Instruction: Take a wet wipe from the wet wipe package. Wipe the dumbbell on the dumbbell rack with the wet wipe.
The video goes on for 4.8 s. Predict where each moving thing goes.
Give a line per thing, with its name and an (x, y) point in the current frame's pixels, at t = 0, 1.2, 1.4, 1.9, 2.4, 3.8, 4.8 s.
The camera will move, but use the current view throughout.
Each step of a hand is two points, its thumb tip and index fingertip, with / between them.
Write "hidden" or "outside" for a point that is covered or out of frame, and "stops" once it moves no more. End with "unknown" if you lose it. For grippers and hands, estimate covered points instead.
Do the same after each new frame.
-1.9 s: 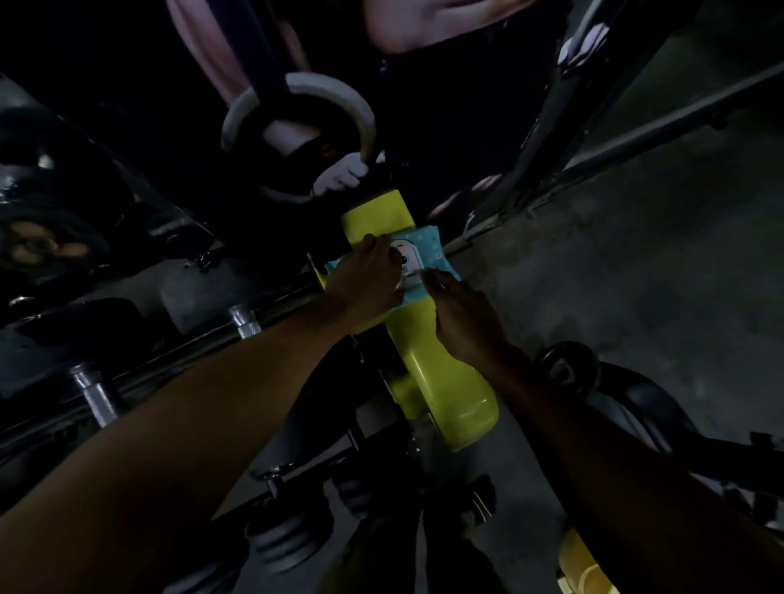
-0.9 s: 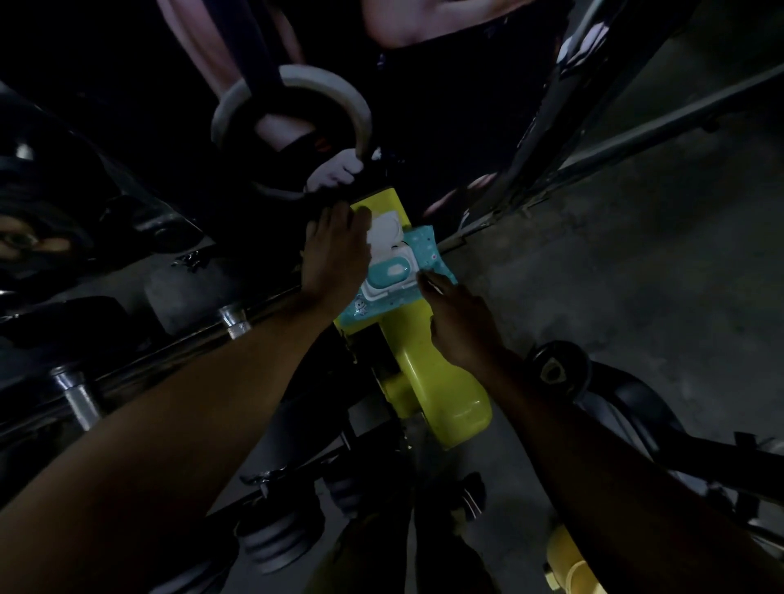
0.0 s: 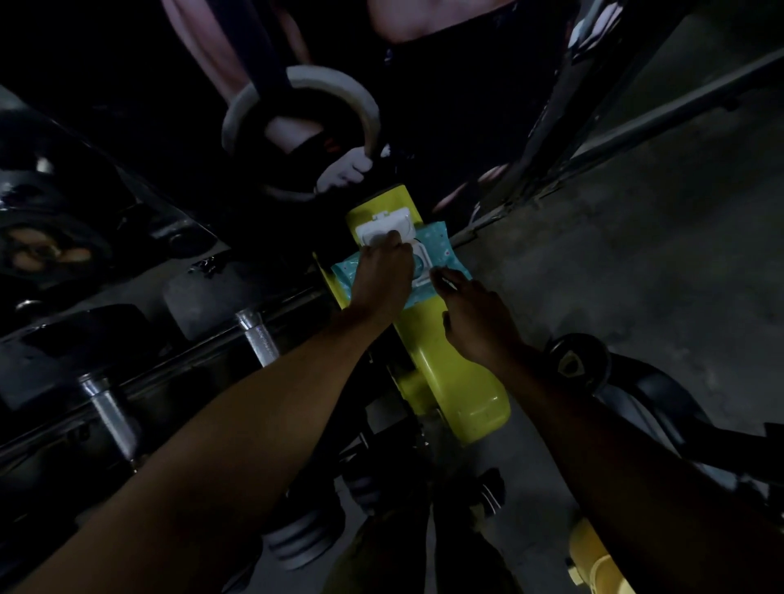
white wet wipe: hidden hidden hidden hidden hidden (326, 287) outside
left hand: (390, 277)/(395, 275) (412, 265)/(410, 251) (405, 269)/(404, 249) (408, 272)/(397, 270) (408, 266)/(401, 280) (293, 286)/(304, 288) outside
right hand: (450, 314)/(433, 269) (416, 284)/(421, 242) (419, 285)/(422, 240) (412, 286)/(416, 244) (412, 283)/(413, 245) (407, 284)/(417, 240) outside

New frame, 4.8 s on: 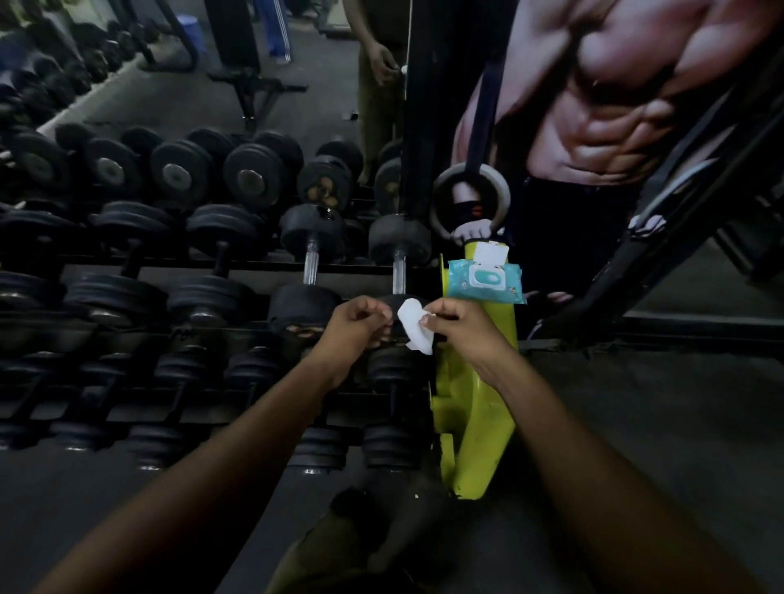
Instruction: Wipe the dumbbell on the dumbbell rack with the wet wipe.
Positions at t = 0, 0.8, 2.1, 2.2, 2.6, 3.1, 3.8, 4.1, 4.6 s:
white wet wipe: (415, 325) (401, 281) (395, 278) (391, 293) (392, 281) (386, 289) (399, 291) (401, 289) (407, 285)
left hand: (387, 314)/(389, 316) (360, 298)/(347, 292) (415, 306)/(361, 296) stops
right hand: (422, 321)/(420, 320) (411, 287)/(406, 275) (405, 286)/(400, 289) (409, 290)/(403, 298) (399, 278)/(394, 284) (396, 288)/(390, 292) (412, 293)/(402, 295) (410, 298)/(404, 294) (410, 292)/(408, 284)

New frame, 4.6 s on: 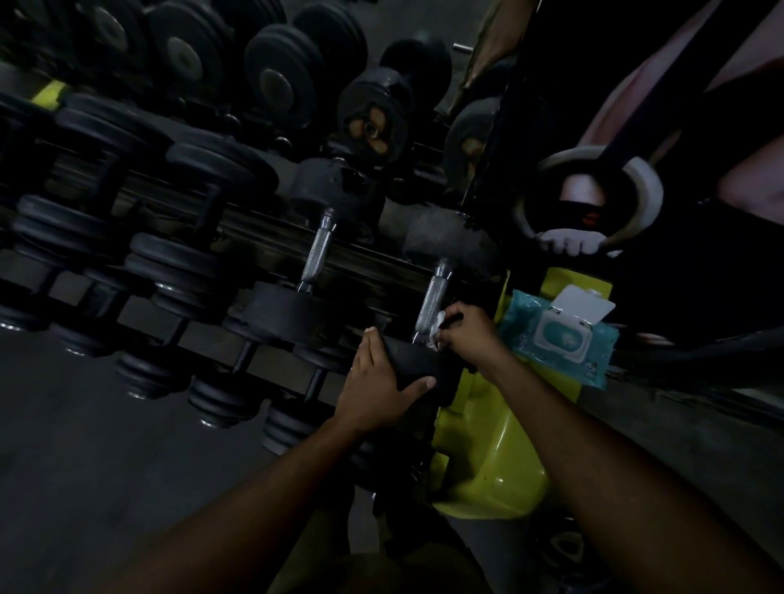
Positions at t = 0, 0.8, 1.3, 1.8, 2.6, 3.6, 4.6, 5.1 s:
white wet wipe: (437, 325) (445, 302) (429, 285) (440, 271) (433, 272) (437, 323) (446, 281) (428, 300)
right hand: (438, 335)/(440, 323) (449, 301)/(450, 291) (434, 302)/(422, 287) (442, 306)/(420, 280) (452, 311)/(421, 277) (437, 321)/(436, 342) (445, 282)/(441, 281) (435, 305)/(434, 296)

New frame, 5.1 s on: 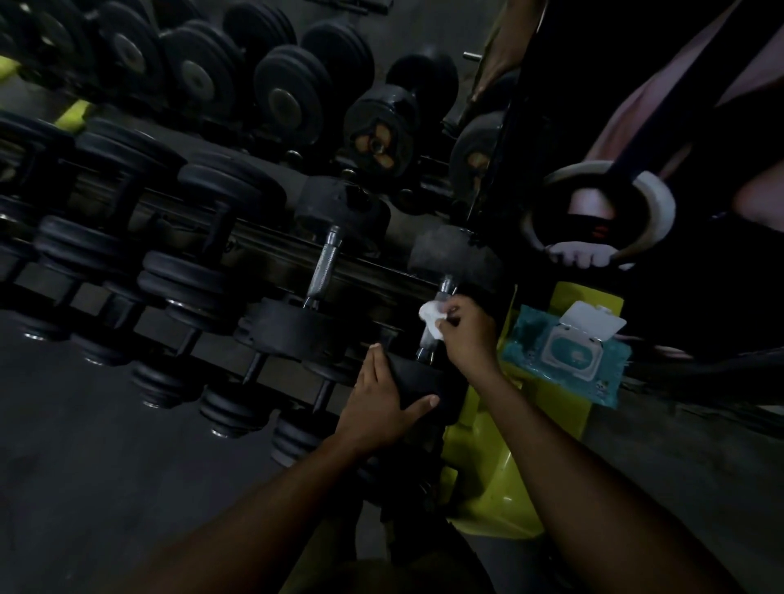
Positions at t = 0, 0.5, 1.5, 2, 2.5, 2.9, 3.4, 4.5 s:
white wet wipe: (432, 316) (427, 353) (424, 340) (458, 294) (428, 302) (417, 333) (410, 351) hidden
right hand: (439, 322)/(439, 313) (434, 353)/(432, 354) (440, 352)/(429, 347) (453, 295)/(464, 295) (436, 318)/(433, 293) (419, 331)/(428, 315) (418, 350)/(421, 358) (445, 365)/(426, 357)

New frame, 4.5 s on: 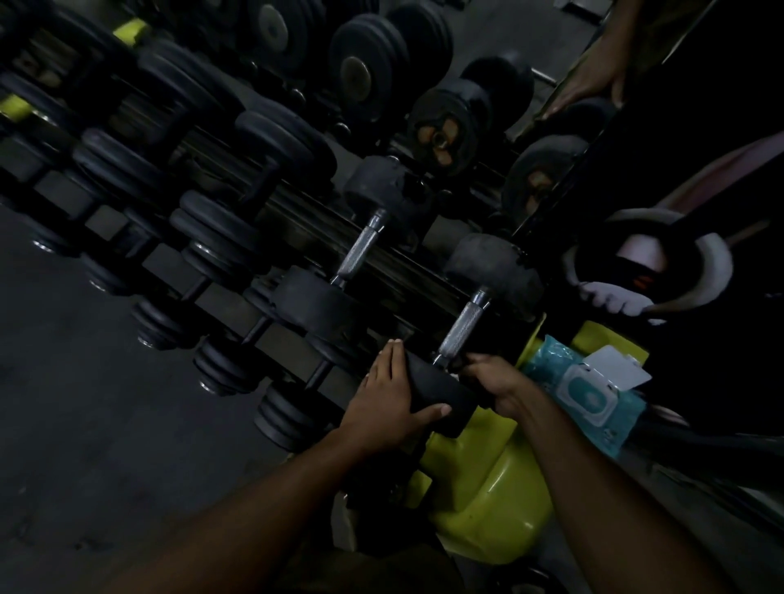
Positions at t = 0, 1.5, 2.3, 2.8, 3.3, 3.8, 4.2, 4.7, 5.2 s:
white wet wipe: hidden (442, 357) (347, 255) (328, 265) (343, 251) (340, 259) (337, 273) (355, 257) (371, 242)
left hand: (449, 405)/(396, 336) (448, 406)/(397, 335) (334, 307)/(288, 257) (330, 312)/(290, 256) (329, 311)/(291, 256) (328, 314)/(292, 254) (331, 315)/(289, 256) (342, 319)/(285, 257) (342, 318)/(285, 256)
right hand: (460, 377)/(444, 364) (465, 372)/(439, 360) (351, 262)/(338, 252) (324, 270)/(325, 276) (339, 257)/(340, 257) (342, 262)/(334, 255) (343, 277)/(335, 279) (357, 284)/(359, 266) (362, 244)/(377, 236)

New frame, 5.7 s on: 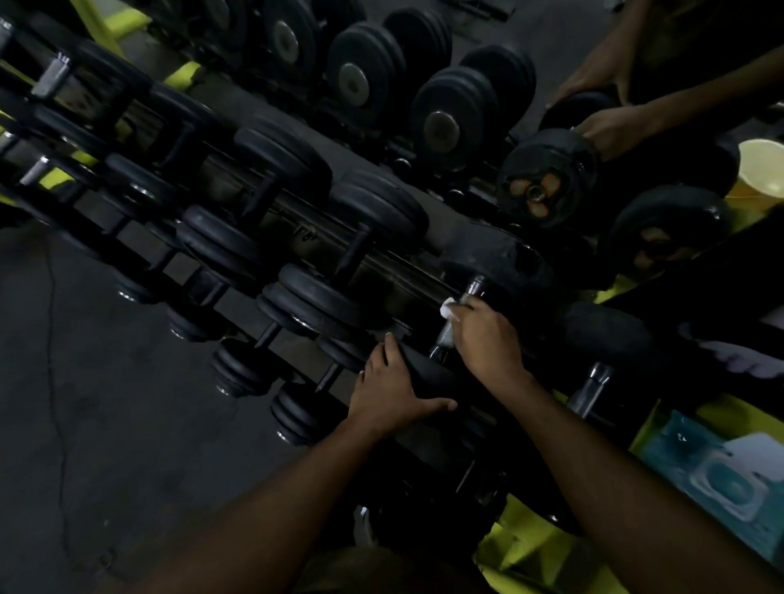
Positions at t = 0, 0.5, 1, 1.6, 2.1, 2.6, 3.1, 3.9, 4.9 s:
white wet wipe: (448, 309) (456, 309) (439, 312) (430, 334) (460, 355) (488, 306) (484, 301) (442, 341) (452, 325)
right hand: (453, 310)/(447, 304) (463, 313)/(449, 301) (442, 331)/(447, 331) (438, 338)/(437, 344) (462, 357)/(456, 354) (482, 316)/(485, 305) (482, 309)/(484, 299) (441, 332)/(455, 353) (456, 316)/(460, 301)

